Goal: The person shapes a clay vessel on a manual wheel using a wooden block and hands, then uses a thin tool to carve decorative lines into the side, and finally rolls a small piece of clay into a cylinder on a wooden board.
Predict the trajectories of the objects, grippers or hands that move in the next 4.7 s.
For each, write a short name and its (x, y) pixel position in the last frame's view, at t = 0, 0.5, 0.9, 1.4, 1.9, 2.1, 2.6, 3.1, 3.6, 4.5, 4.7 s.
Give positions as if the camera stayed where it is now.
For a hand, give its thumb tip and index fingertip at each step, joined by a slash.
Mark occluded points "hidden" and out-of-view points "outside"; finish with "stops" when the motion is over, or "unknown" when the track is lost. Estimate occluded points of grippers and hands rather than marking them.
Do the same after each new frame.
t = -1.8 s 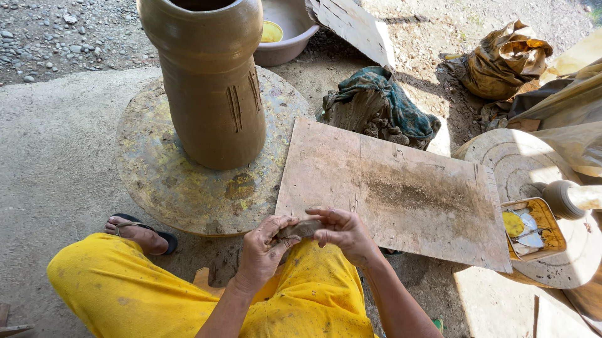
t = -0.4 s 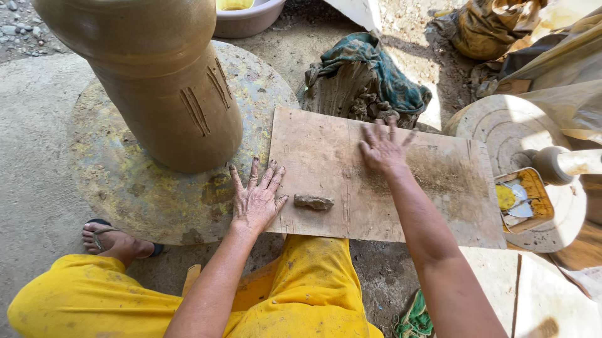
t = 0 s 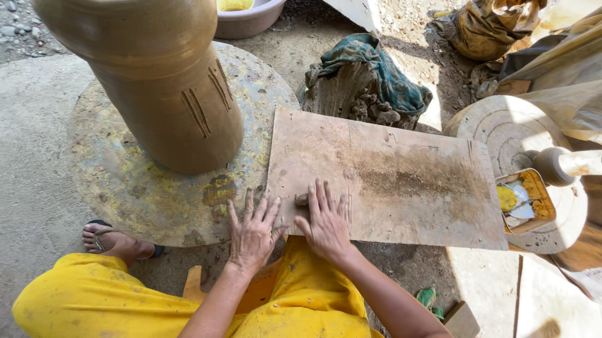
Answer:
small piece of brown clay: (310, 200) (311, 205) (313, 203) (316, 201) (319, 199) (315, 179) (313, 183) (310, 198) (313, 208) (311, 186) (319, 200)
left hand: (285, 224)/(277, 196) (285, 229)/(277, 200) (283, 231)/(276, 202) (287, 233)/(268, 199) (288, 238)/(267, 199) (287, 240)/(264, 200) (288, 240)/(266, 200) (287, 230)/(262, 194) stops
right hand: (297, 215)/(315, 182) (299, 207)/(311, 178) (292, 149)/(305, 125) (289, 166)/(300, 143) (292, 206)/(295, 178) (280, 171)/(286, 145) (275, 178)/(284, 152) (302, 198)/(312, 169) (319, 221)/(330, 191) (318, 170)/(328, 148) (330, 207)/(341, 180)

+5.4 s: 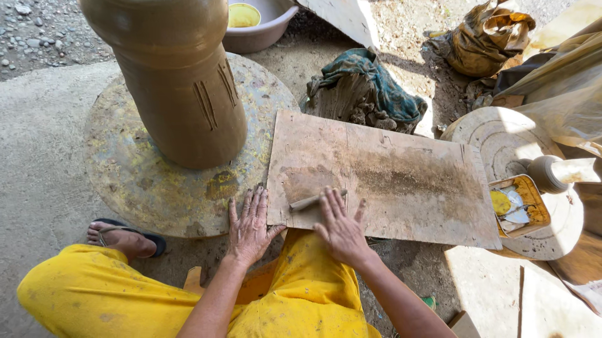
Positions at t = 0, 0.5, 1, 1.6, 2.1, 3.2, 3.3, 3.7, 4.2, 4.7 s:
small piece of brown clay: (317, 199) (311, 191) (309, 182) (309, 185) (311, 193) (314, 199) (317, 203) (314, 192) (314, 187) (319, 185)
right hand: (313, 222)/(322, 192) (290, 214)/(296, 184) (277, 201)/(282, 172) (274, 213)/(279, 186) (282, 225)/(288, 196) (313, 217)/(328, 189) (317, 223)/(331, 195) (316, 198)/(331, 173) (319, 185)/(334, 163) (330, 183)/(341, 163)

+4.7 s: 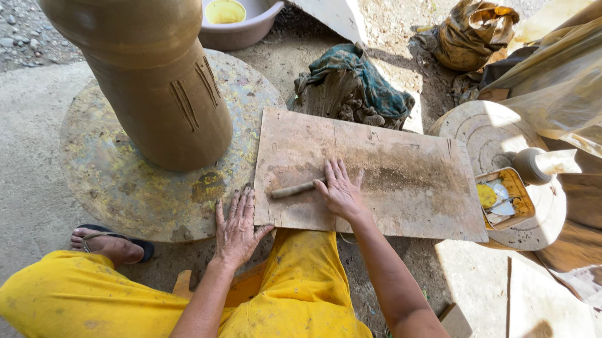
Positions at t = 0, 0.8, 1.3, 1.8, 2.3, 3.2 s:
small piece of brown clay: (309, 186) (322, 188) (326, 195) (325, 198) (323, 194) (319, 180)
left hand: (274, 226)/(249, 193) (287, 197)/(287, 188) (267, 217)/(254, 194) stops
right hand: (319, 183)/(329, 163) (356, 183)/(355, 177) (285, 217)/(298, 183) (284, 234)/(297, 199) (279, 224)/(292, 191) (283, 193)/(300, 167)

